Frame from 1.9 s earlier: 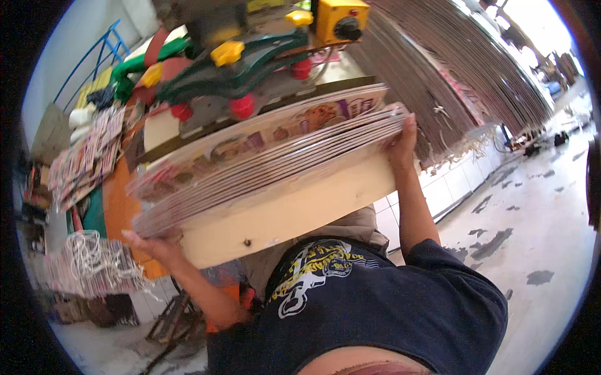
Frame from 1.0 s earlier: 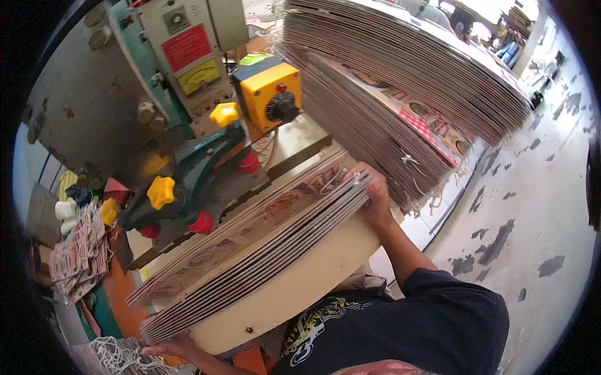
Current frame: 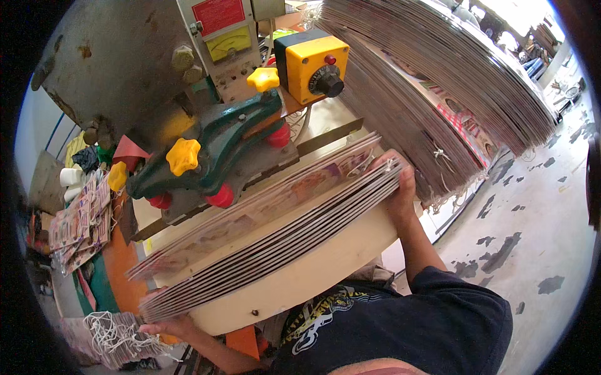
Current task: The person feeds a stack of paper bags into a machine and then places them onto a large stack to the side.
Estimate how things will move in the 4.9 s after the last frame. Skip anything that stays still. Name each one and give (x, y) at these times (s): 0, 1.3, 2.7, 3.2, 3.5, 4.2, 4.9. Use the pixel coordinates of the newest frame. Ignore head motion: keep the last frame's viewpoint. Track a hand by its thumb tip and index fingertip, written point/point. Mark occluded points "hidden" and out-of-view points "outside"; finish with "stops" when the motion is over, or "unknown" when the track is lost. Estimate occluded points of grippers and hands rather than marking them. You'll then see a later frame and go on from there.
stack of printed paper bags: (274, 247) (276, 245) (276, 247) (276, 247) (278, 244) (282, 226) (295, 222)
left hand: (139, 329)/(151, 294) (138, 327)/(151, 295) (134, 325)/(153, 299) (134, 323)/(153, 298) (134, 315)/(150, 293) (128, 313)/(135, 287) (120, 327)/(114, 300)
right hand: (406, 171)/(379, 167) (406, 172)/(379, 168) (405, 170)/(379, 167) (405, 169)/(378, 167) (405, 168)/(377, 165) (401, 167)/(373, 161) (390, 161)/(372, 165)

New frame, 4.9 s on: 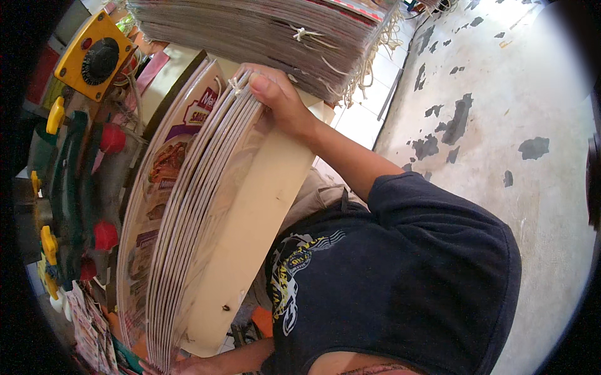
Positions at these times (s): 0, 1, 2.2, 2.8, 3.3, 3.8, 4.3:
stack of printed paper bags: (188, 208) (200, 226) (188, 223) (192, 220) (197, 221) stops
left hand: outside/(140, 371) outside/(148, 348) outside/(152, 351) stops
right hand: (249, 78)/(237, 93) (280, 88)/(250, 65) (277, 80)/(246, 69) (281, 88)/(263, 62) (289, 95)/(289, 65) (285, 94)/(291, 70) (283, 99)/(288, 70)

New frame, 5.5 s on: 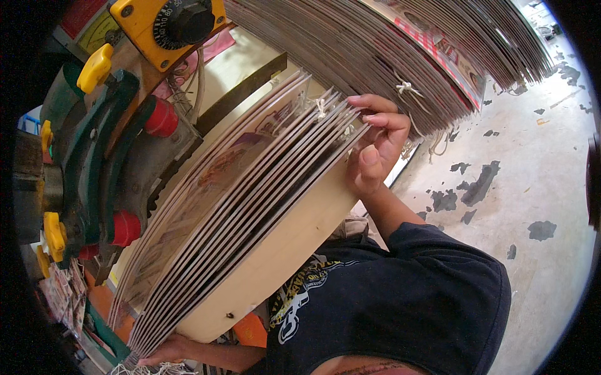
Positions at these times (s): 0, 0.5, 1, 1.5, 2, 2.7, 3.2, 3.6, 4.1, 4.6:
right hand: (369, 152)/(373, 117) (370, 157)/(376, 119) (369, 156)/(377, 118) (368, 152)/(367, 98) (367, 148)/(360, 100) (365, 147)/(361, 103) (370, 143)/(362, 102) (369, 144)/(377, 112) stops

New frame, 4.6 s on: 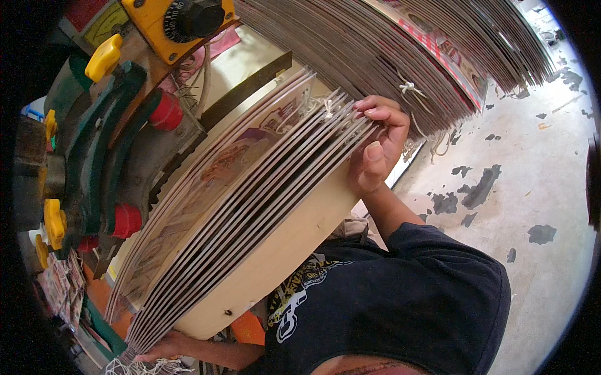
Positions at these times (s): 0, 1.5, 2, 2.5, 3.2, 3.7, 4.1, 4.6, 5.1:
stack of printed paper bags: (234, 219) (237, 221) (237, 221) (226, 236) stops
left hand: (134, 357)/(127, 328) (139, 360)/(129, 327) (138, 358)/(129, 325) (140, 354)/(133, 326) (143, 354)/(133, 322) (145, 357)/(134, 321) (148, 354)/(139, 318) (146, 356)/(135, 314) (146, 354)/(134, 312)
right hand: (372, 149)/(375, 111) (367, 141)/(359, 98) (363, 135)/(338, 93) (364, 132)/(338, 94) (363, 134)/(335, 99) (366, 136)/(337, 101) (361, 134)/(338, 100) stops

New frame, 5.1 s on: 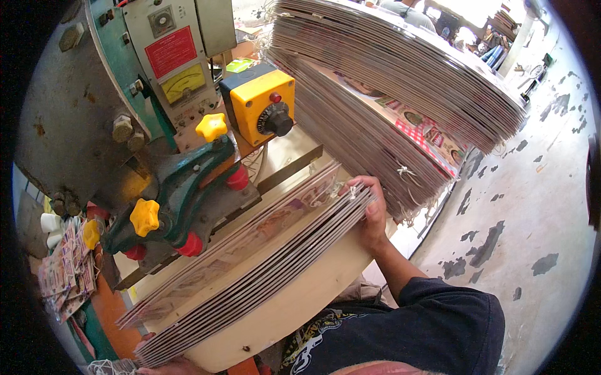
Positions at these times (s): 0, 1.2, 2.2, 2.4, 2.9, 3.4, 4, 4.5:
stack of printed paper bags: (263, 279) (262, 280) (265, 278) (264, 280) (266, 272) (268, 268) (257, 286) (257, 283)
left hand: (142, 371)/(141, 334) (143, 372)/(145, 336) (136, 371)/(139, 342) (137, 373)/(138, 343) outside/(129, 349) (131, 366)/(127, 331) (139, 371)/(134, 336) (141, 371)/(135, 337)

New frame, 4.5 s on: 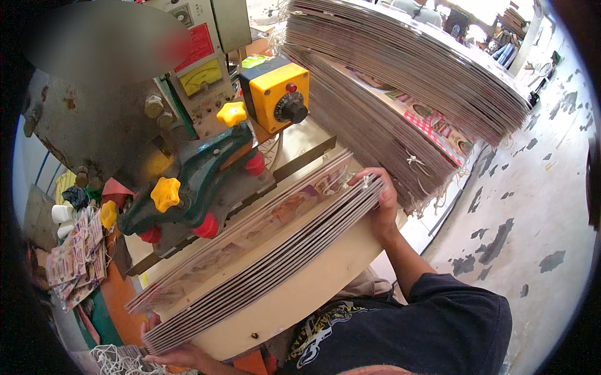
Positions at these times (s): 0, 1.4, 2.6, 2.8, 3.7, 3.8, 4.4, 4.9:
stack of printed paper bags: (269, 268) (283, 257) (272, 267) stops

